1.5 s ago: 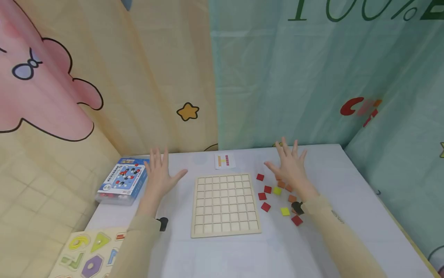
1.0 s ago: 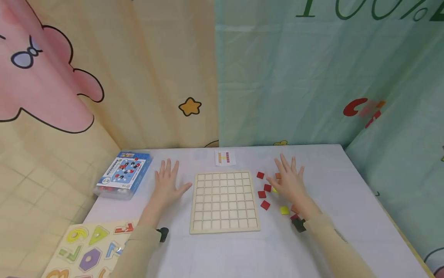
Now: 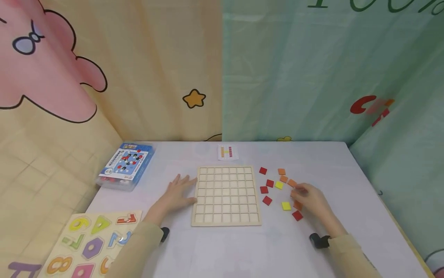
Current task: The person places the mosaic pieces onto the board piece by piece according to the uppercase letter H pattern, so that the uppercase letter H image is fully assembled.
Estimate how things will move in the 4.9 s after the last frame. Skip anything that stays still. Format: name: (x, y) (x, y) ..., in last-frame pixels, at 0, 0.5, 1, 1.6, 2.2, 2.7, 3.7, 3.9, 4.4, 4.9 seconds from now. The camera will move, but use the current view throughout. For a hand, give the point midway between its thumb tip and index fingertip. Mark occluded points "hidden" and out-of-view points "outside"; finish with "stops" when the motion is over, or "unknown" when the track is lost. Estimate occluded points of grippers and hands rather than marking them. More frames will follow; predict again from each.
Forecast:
orange square tile: hidden (294, 194) (287, 187) (224, 176) (211, 177) stops
orange square tile: (292, 183) (292, 183) (292, 183) (292, 183) (292, 183) (292, 183) (292, 183) (292, 183) (295, 186) (259, 177)
right hand: (293, 193) (294, 196) (283, 189) (222, 176) (208, 175) (211, 175) (292, 182) (292, 184) (295, 187) (257, 178)

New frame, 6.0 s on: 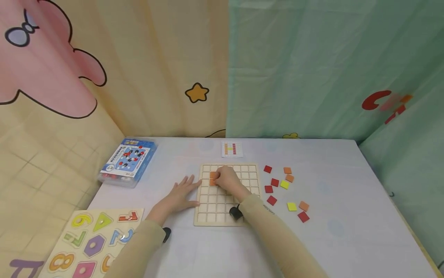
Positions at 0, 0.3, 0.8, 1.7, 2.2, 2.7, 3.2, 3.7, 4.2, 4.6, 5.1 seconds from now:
orange square tile: (304, 205) (304, 205) (304, 205) (305, 206) (304, 206) (273, 191) (222, 190) (214, 190) stops
right hand: (213, 182) (219, 181) (285, 183) (302, 204) (301, 206) (271, 192) (219, 188) (212, 190) (218, 185) (262, 171) (293, 175)

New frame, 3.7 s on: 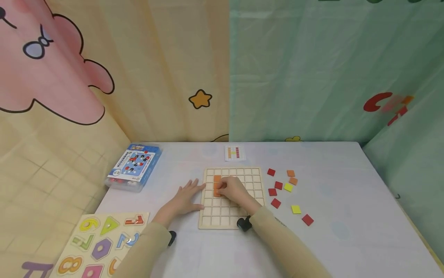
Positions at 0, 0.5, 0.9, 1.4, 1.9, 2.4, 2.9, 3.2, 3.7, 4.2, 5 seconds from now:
orange square tile: (293, 181) (293, 181) (293, 181) (293, 181) (293, 182) (296, 182) (257, 184) (226, 194) (216, 201) stops
right hand: (215, 193) (222, 187) (264, 173) (295, 178) (295, 183) (298, 184) (258, 184) (226, 194) (215, 201) (218, 200) (294, 165)

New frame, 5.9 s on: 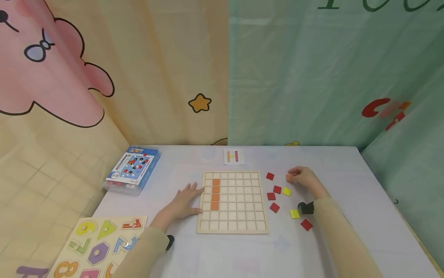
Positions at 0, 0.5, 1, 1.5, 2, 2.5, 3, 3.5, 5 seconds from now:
orange square tile: (290, 178) (292, 178) (282, 177) (238, 200) (218, 209) (214, 213) stops
right hand: (288, 176) (291, 178) (280, 180) (236, 202) (217, 210) (213, 213) (212, 215) (213, 214) (292, 214)

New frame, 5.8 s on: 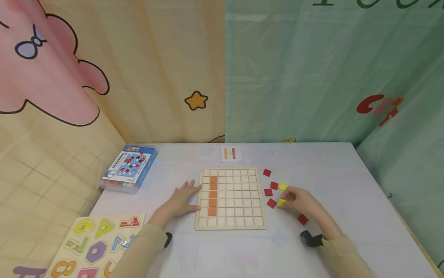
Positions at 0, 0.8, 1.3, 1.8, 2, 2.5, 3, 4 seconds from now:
yellow square tile: (281, 203) (227, 192) (221, 194) stops
right hand: (280, 204) (225, 192) (219, 193) (219, 194) (219, 193) (239, 186) (281, 179) (284, 189)

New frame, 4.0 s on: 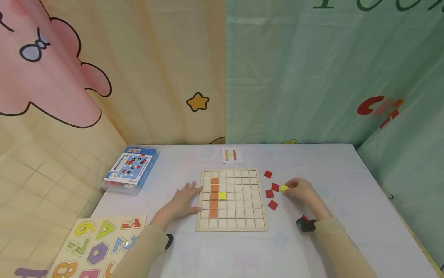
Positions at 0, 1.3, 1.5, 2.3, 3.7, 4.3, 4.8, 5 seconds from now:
yellow square tile: (284, 188) (254, 184) (243, 186) (231, 194) stops
right hand: (285, 190) (252, 186) (241, 189) (229, 194) (255, 191) (273, 201) (271, 206) (271, 207)

